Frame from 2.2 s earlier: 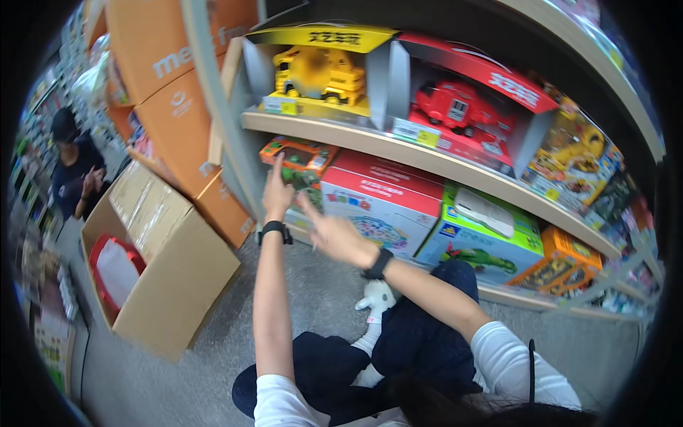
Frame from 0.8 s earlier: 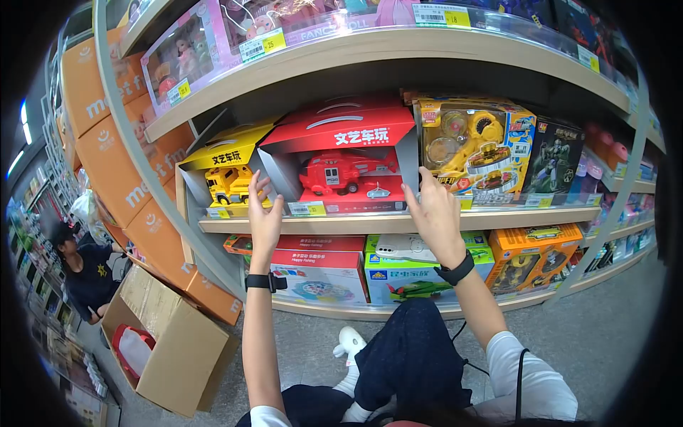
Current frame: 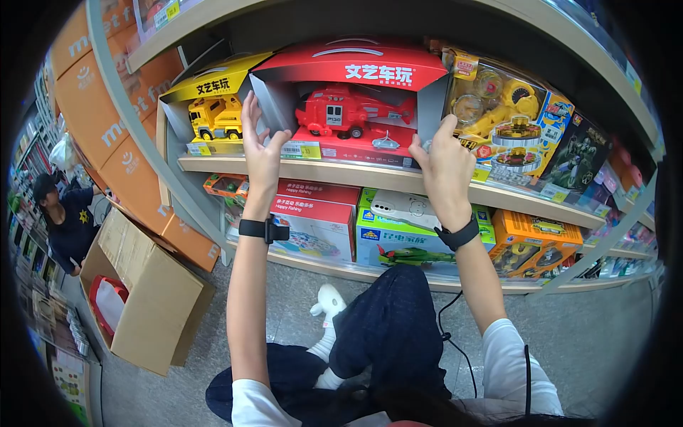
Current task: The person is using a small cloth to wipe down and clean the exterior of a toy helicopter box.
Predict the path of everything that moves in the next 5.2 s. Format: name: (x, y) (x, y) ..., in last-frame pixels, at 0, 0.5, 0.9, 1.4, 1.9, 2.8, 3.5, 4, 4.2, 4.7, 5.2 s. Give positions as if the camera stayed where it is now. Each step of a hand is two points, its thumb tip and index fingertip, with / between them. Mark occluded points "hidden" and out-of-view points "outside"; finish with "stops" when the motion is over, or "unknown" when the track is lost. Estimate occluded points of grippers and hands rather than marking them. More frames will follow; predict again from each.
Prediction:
red toy helicopter box: (347, 105) (345, 104) (346, 102) (337, 92) (286, 313) (304, 351) stops
small grey-white cloth: (427, 146) (432, 151) (433, 146) (460, 147) (395, 306) (360, 357) (361, 366) (354, 363) (351, 359) (339, 356) (334, 357)
left hand: (284, 129)/(250, 89) (270, 122)/(236, 89) (265, 125)/(244, 89) (236, 146)/(187, 93) (249, 385)/(196, 368) (275, 379)/(250, 361) (278, 380)/(257, 364) (277, 380)/(263, 362) stops
right hand: (416, 134)/(442, 128) (416, 136)/(442, 129) (417, 132)/(447, 109) (439, 123)/(477, 101) (372, 301)/(388, 266) (345, 353)/(349, 339) (356, 353)/(349, 350) (342, 353)/(347, 349) (339, 347)/(344, 342) (328, 347)/(326, 336) (326, 351)/(323, 346)

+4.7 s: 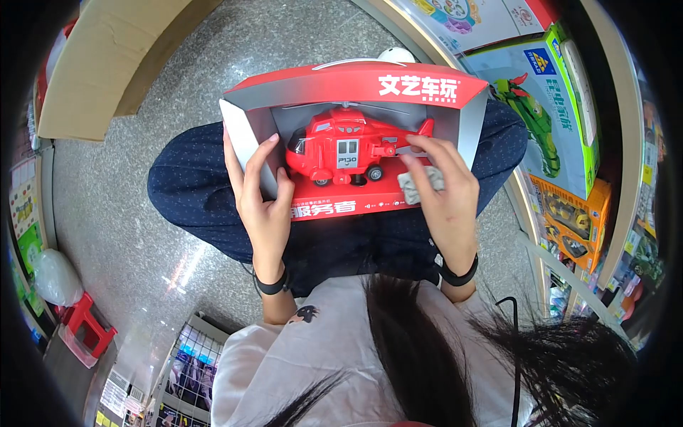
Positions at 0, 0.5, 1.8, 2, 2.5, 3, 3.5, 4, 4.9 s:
small grey-white cloth: (418, 184) (404, 175) (422, 184) (451, 173) (423, 177) (418, 179) (413, 184) (414, 185) (427, 190)
left hand: (280, 169)/(273, 134) (282, 172)/(276, 139) (289, 174)/(265, 130) (285, 175)/(267, 129) (283, 176)/(270, 129) (283, 178)/(272, 131) (284, 176)/(276, 133) (284, 176)/(274, 134) (285, 184)/(268, 148)
right hand: (410, 157)/(416, 137) (394, 158)/(394, 146) (404, 170)/(409, 163) (441, 151)/(443, 139) (421, 154)/(423, 145) (428, 158)/(420, 141) (425, 158)/(410, 127) (424, 158)/(409, 131) (408, 172)/(419, 149)

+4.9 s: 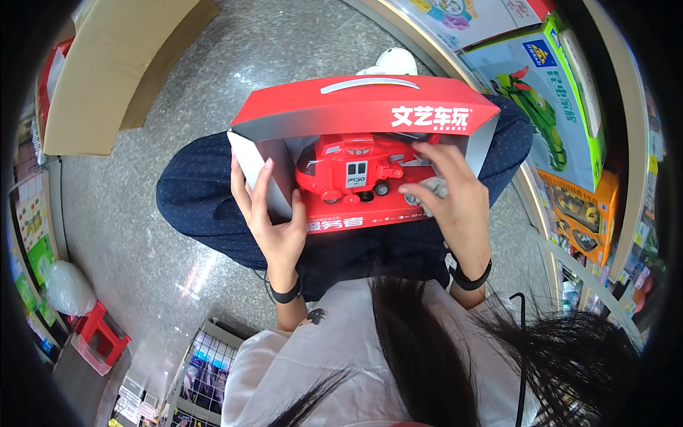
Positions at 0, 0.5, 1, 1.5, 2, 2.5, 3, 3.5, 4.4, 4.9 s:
red toy helicopter box: (361, 156) (361, 154) (352, 147) (353, 169) (349, 160) (341, 160) (319, 172) (299, 172) (366, 162) (357, 164)
small grey-white cloth: (432, 192) (469, 175) (486, 177) (505, 179) (475, 144) (199, 145) (220, 157) (244, 125) (225, 152) (243, 197)
left hand: (292, 192)/(272, 157) (285, 196)/(207, 162) (175, 312)/(152, 249) (233, 274)/(188, 196) (265, 189)/(232, 151) (296, 213)/(230, 150) (303, 201)/(246, 143) (303, 197)/(248, 134) (300, 214)/(254, 157) (303, 211)/(250, 152)
right hand: (413, 175)/(422, 151) (453, 154)/(470, 140) (486, 147)/(504, 142) (493, 139)/(508, 122) (483, 114)/(479, 105) (246, 168)/(200, 139) (264, 160)/(205, 145) (274, 129)/(233, 114) (263, 174)/(224, 148) (290, 208)/(238, 184)

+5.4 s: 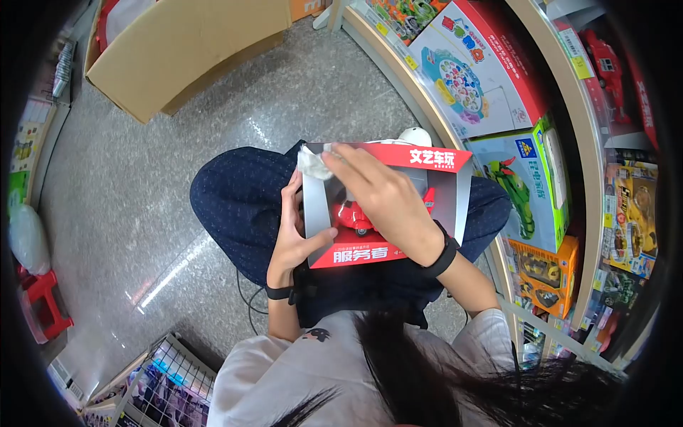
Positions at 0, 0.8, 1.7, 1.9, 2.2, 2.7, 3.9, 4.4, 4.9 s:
small grey-white cloth: (315, 162) (365, 149) (417, 146) (452, 171) (467, 168) (459, 187) (401, 241) (402, 246) (320, 258)
left hand: (335, 231)/(303, 170) (334, 230)/(300, 172) (335, 230)/(298, 177) (336, 229)/(295, 177) (334, 229)/(295, 178) (335, 226)/(298, 178) (330, 212)/(294, 170) (327, 215)/(294, 174) (307, 197)/(294, 172)
right hand: (351, 190)/(330, 158) (395, 175)/(389, 145) (423, 176)/(425, 148) (452, 188)/(456, 159) (471, 167)/(474, 152) (468, 182)/(463, 174) (413, 244)/(416, 235) (406, 246)/(415, 236) (335, 265)/(334, 246)

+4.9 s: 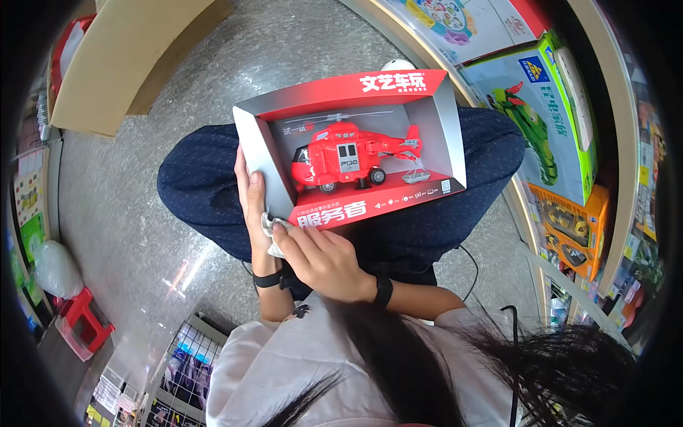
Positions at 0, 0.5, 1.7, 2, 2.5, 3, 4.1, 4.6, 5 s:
small grey-white cloth: (275, 234) (279, 237) (252, 220) (235, 159) (282, 74) (388, 77) (451, 100) (448, 195) (313, 239)
left hand: (252, 168)/(246, 142) (257, 169)/(244, 142) (244, 173)/(246, 145) (246, 174)/(252, 145) (269, 174)/(247, 141) (267, 173)/(251, 142) (262, 178)/(251, 150) (267, 189)/(252, 159) (276, 201)/(250, 164)
right hand: (297, 238)/(287, 218) (299, 237)/(289, 220) (277, 221)/(265, 211) (272, 177)/(254, 162) (303, 97)/(292, 83) (400, 94)/(395, 81) (461, 107)/(461, 101) (446, 203)/(447, 195) (325, 249)/(318, 238)

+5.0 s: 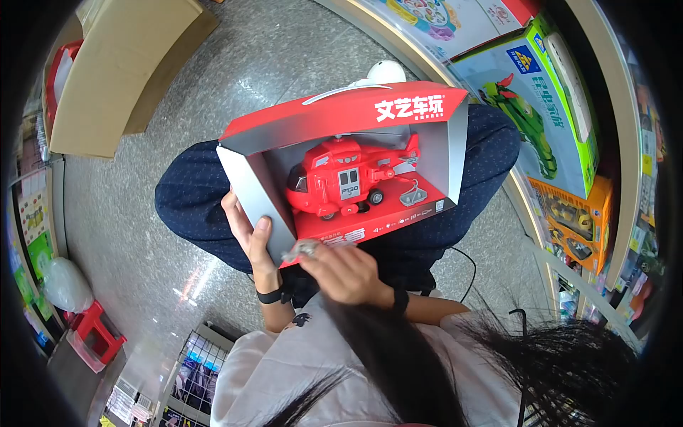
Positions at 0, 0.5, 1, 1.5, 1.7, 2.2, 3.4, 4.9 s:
red toy helicopter box: (346, 171) (342, 171) (340, 169) (342, 163) (344, 163) (402, 163) (408, 216) (392, 198)
small grey-white cloth: (302, 251) (352, 220) (406, 200) (463, 155) (452, 141) (514, 258) (507, 228) (445, 100)
left hand: (264, 217)/(239, 181) (258, 204)/(239, 171) (254, 201)/(239, 171) (250, 192)/(238, 170) (260, 194)/(229, 167) (312, 175)/(280, 145) (366, 284)/(318, 179) (337, 260)/(303, 163)
right hand: (315, 260)/(307, 251) (350, 234)/(348, 226) (402, 217)/(400, 210) (464, 153)/(461, 147) (450, 140)/(445, 133) (508, 261)/(510, 247) (494, 230)/(511, 213) (457, 139)/(453, 125)

